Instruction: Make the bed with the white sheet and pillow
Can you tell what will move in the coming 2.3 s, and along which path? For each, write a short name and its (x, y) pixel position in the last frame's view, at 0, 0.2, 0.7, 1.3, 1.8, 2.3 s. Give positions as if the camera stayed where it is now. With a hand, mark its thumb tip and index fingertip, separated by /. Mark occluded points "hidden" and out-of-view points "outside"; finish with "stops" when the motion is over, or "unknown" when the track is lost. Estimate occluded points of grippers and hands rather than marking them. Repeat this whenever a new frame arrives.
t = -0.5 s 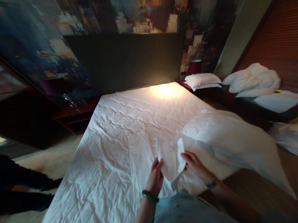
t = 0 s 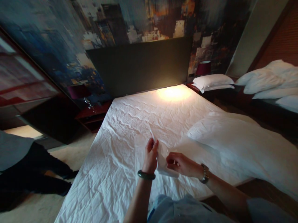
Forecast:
white pillowcase: (162, 159) (157, 158) (158, 165) (157, 169) (157, 173) (163, 166)
left hand: (158, 141)/(158, 142) (150, 136)/(149, 139) (150, 138)/(149, 141) (150, 138)/(150, 141) (153, 140)/(153, 143) (158, 154)/(157, 152)
right hand: (169, 167)/(169, 168) (165, 169)/(166, 171) (155, 172)/(158, 176) (152, 162)/(158, 168) (157, 165)/(158, 164) (157, 156)/(158, 156)

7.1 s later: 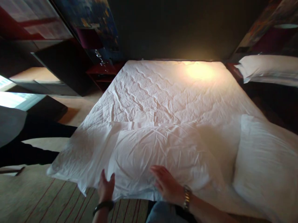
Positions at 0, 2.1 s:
white pillowcase: (93, 158) (125, 163)
white pillow: (161, 158) (168, 161)
left hand: (117, 162)/(109, 160) (149, 156)/(149, 154)
right hand: (154, 188)/(148, 174) (187, 161)/(177, 157)

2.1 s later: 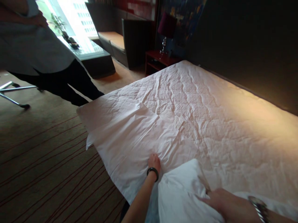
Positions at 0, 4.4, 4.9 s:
white pillowcase: (133, 149) (166, 174) (217, 216)
white pillow: (191, 195) (130, 151) (161, 179)
right hand: (218, 220)/(202, 198) (163, 145)/(163, 139) outside

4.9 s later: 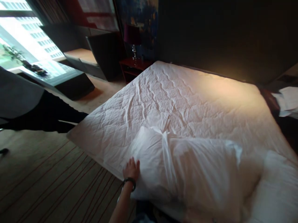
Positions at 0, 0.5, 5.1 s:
white pillowcase: (200, 173) (217, 119) (217, 119)
white pillow: (156, 164) (161, 164) (209, 117)
right hand: (173, 212)/(176, 220) (141, 162)/(136, 158) unknown

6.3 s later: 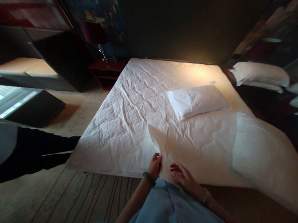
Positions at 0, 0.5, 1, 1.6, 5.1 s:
white pillowcase: (156, 146) (166, 163) (168, 160) (172, 151) (138, 146)
left hand: (163, 156)/(160, 157) (173, 174)/(168, 170) (167, 184)/(160, 171) (183, 175)/(177, 171) unknown
right hand: (174, 170)/(173, 164) (184, 175)/(182, 177) (194, 171)/(191, 170) (188, 163)/(187, 167) unknown

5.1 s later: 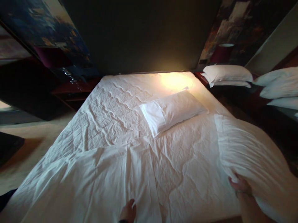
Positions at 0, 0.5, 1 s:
white pillow: hidden (269, 179) (124, 199)

